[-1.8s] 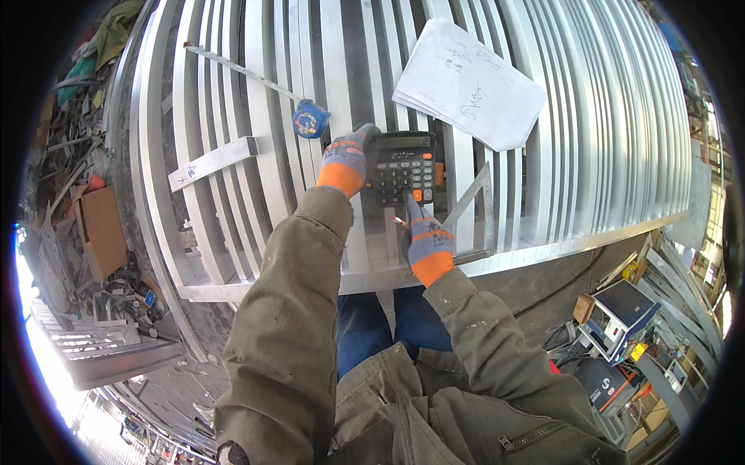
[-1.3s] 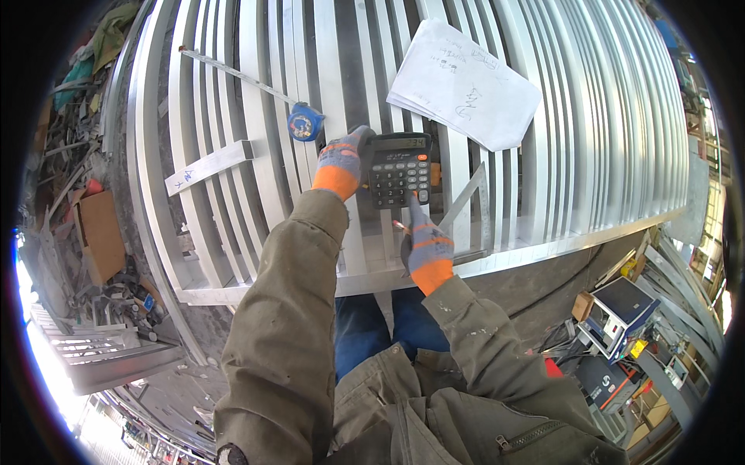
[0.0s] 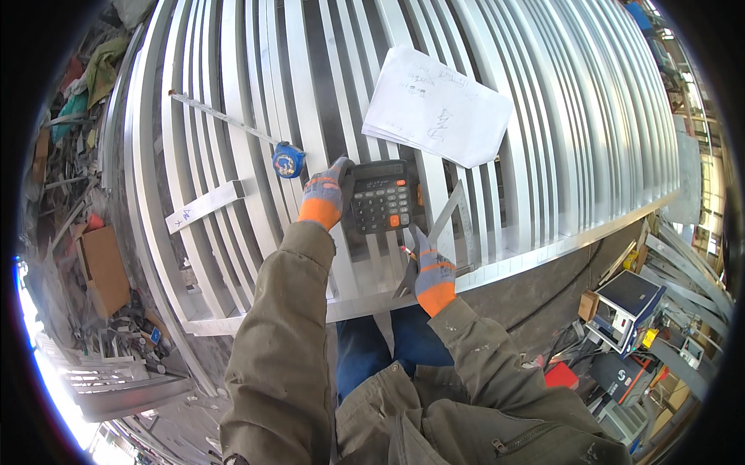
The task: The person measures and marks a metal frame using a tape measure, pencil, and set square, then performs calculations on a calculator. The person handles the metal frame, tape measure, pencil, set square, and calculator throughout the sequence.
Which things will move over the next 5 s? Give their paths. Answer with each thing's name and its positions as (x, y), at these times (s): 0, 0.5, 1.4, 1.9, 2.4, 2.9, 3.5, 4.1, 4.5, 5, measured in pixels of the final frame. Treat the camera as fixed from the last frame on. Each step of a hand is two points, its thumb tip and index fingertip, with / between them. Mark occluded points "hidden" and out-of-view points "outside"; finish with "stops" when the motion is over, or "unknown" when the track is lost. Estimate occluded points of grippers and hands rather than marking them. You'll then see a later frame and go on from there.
metal triangular set square: (448, 232) (448, 232) (448, 232) (443, 246) (463, 243) (488, 236) (513, 225) stops
short white pencil-like stick: (407, 251) (409, 251) (411, 252) (479, 238) (492, 244) (515, 233) (537, 230) (505, 301) (413, 431) (423, 299)
left hand: (342, 181)/(345, 160) (347, 181)/(343, 164) (349, 177)/(343, 166) (339, 184)/(343, 160) (344, 191)/(336, 167) (366, 259)/(347, 229) (366, 256)/(351, 227) (370, 254)/(353, 226) (371, 258)/(361, 241) (369, 258)/(365, 245)
right hand: (418, 260)/(416, 226) (418, 263)/(416, 224) (420, 266)/(417, 226) (475, 246)/(486, 232) (486, 247)/(492, 234) (509, 234)/(516, 227) (534, 231)/(540, 225) (479, 267)/(477, 255) (348, 438)/(327, 432) outside

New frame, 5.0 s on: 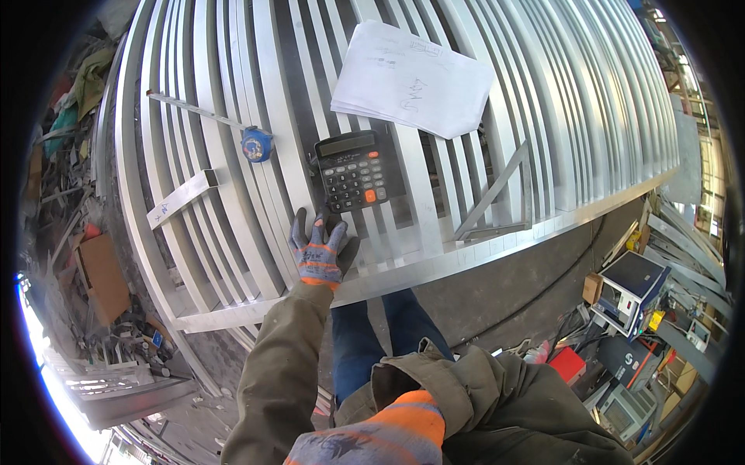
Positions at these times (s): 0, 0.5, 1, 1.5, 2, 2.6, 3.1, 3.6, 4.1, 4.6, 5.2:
short white pencil-like stick: (398, 279) (406, 212) (401, 212) (368, 272) (373, 268) (389, 235) (387, 223) (390, 216) (386, 218) (384, 217) (353, 228)
left hand: (350, 242)/(344, 228) (352, 244)/(350, 215) (350, 238)/(349, 212) (348, 238)/(348, 212) (349, 239)/(350, 213) (350, 239)/(351, 215) (350, 240)/(350, 215) (355, 239)/(353, 214) (358, 239)/(354, 216) (352, 238)/(352, 214) (354, 242)/(351, 221)
right hand: outside (408, 215)/(400, 193) (400, 222)/(401, 193) (382, 270)/(380, 243) (385, 264)/(381, 240) (403, 238)/(395, 209) (399, 229)/(390, 190) (400, 221)/(389, 187) (402, 224)/(386, 188) (398, 220)/(379, 187) (373, 232)/(348, 198)

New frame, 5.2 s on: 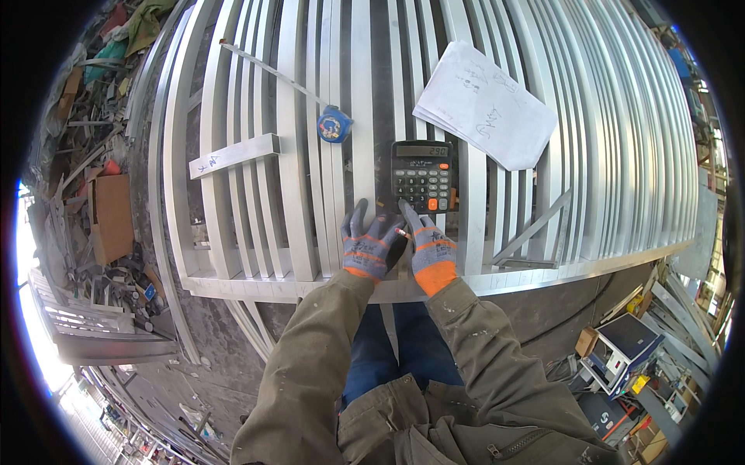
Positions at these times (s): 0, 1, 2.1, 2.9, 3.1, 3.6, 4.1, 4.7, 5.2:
short white pencil-like stick: (403, 231) (438, 237) (431, 224) (404, 229) (397, 232) (403, 236) (396, 245) (404, 236) (399, 230)
right hand: (420, 239)/(405, 201) (445, 247)/(451, 210) (445, 235)/(437, 197) (416, 237)/(410, 198) (411, 239)/(403, 203) (416, 241)/(406, 206) (408, 248)/(402, 214) (421, 244)/(412, 209) (413, 238)/(405, 201)

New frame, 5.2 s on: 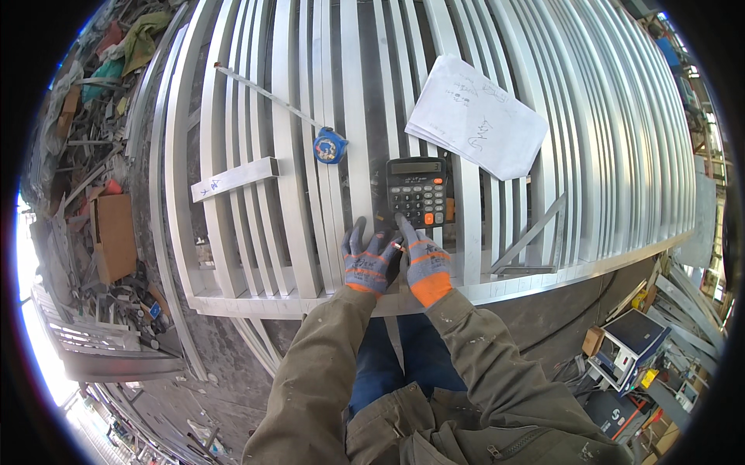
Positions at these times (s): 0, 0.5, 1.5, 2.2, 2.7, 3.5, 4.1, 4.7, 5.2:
short white pencil-like stick: (398, 245) (397, 249) (395, 255) (401, 248) (406, 241) (418, 262) stops
right hand: (412, 252)/(403, 217) (408, 252)/(399, 219) (404, 256)/(397, 229) (415, 252)/(405, 219) (418, 249)/(417, 210) (425, 269)/(423, 241) stops

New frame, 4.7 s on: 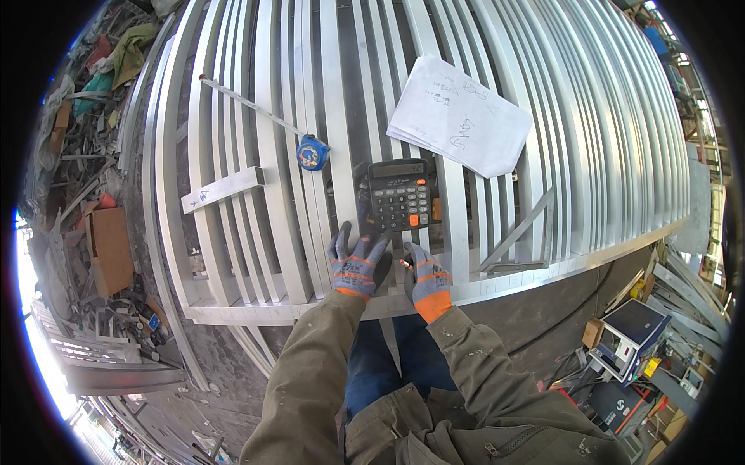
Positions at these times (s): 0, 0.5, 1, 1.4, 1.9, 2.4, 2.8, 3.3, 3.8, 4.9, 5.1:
black desktop calculator: (400, 195) (400, 195) (400, 195) (400, 195) (400, 195) (400, 195) (400, 195) (400, 195) (397, 196) (439, 387) (438, 423)
stack of white paper sheets: (460, 116) (460, 116) (460, 116) (460, 116) (460, 116) (460, 116) (460, 116) (458, 118) (539, 197) (440, 395) (433, 424)
short white pencil-like stick: (405, 264) (405, 264) (406, 264) (405, 264) (407, 264) (420, 260) (472, 205) (518, 151) (561, 276) (426, 410) (407, 430)
left hand: (383, 259)/(387, 236) (382, 259)/(387, 236) (383, 258)/(388, 236) (382, 260)/(388, 236) (383, 259)/(386, 235) (383, 258)/(386, 236) (382, 259)/(386, 237) (381, 258)/(384, 234) (362, 184)/(356, 157) (451, 354)/(440, 355) (457, 399)/(449, 394)
right hand: (410, 271)/(411, 243) (414, 272)/(411, 244) (413, 271)/(410, 244) (414, 271)/(411, 243) (415, 268)/(411, 244) (421, 262)/(417, 241) (526, 186)/(517, 181) (501, 151)/(521, 154) (546, 261)/(543, 267) (424, 411)/(424, 400) (408, 431)/(412, 422)

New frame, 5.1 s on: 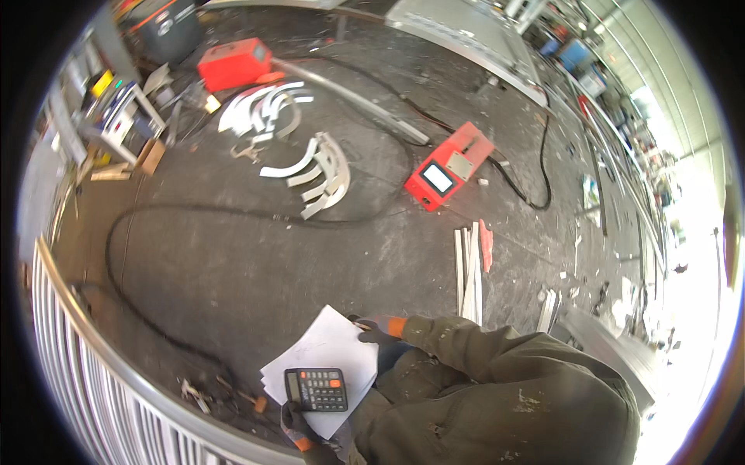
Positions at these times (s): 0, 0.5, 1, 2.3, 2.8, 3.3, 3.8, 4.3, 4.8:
black desktop calculator: (317, 389) (431, 213) (453, 160) (456, 152) hidden hidden hidden hidden hidden
stack of white paper sheets: (326, 359) (440, 219) (461, 164) (466, 152) hidden hidden hidden hidden hidden
metal triangular set square: (233, 464) (233, 464) (233, 464) (233, 464) (233, 464) (206, 436) outside (299, 444) (319, 356)
short white pencil-like stick: (361, 325) (476, 238) (482, 186) hidden hidden hidden hidden hidden hidden
left hand: (292, 403)/(298, 401) (402, 209)/(398, 210) (430, 160)/(431, 157) (417, 326)/(405, 323) (428, 411)/(427, 413) outside outside outside outside
right hand: (358, 338)/(352, 326) (463, 239)/(464, 240) (475, 182)/(476, 185) (460, 212)/(456, 207) (281, 372)/(264, 383) (198, 409)/(199, 414) (220, 436)/(217, 441) (314, 412)/(308, 407) (339, 343)/(341, 332)

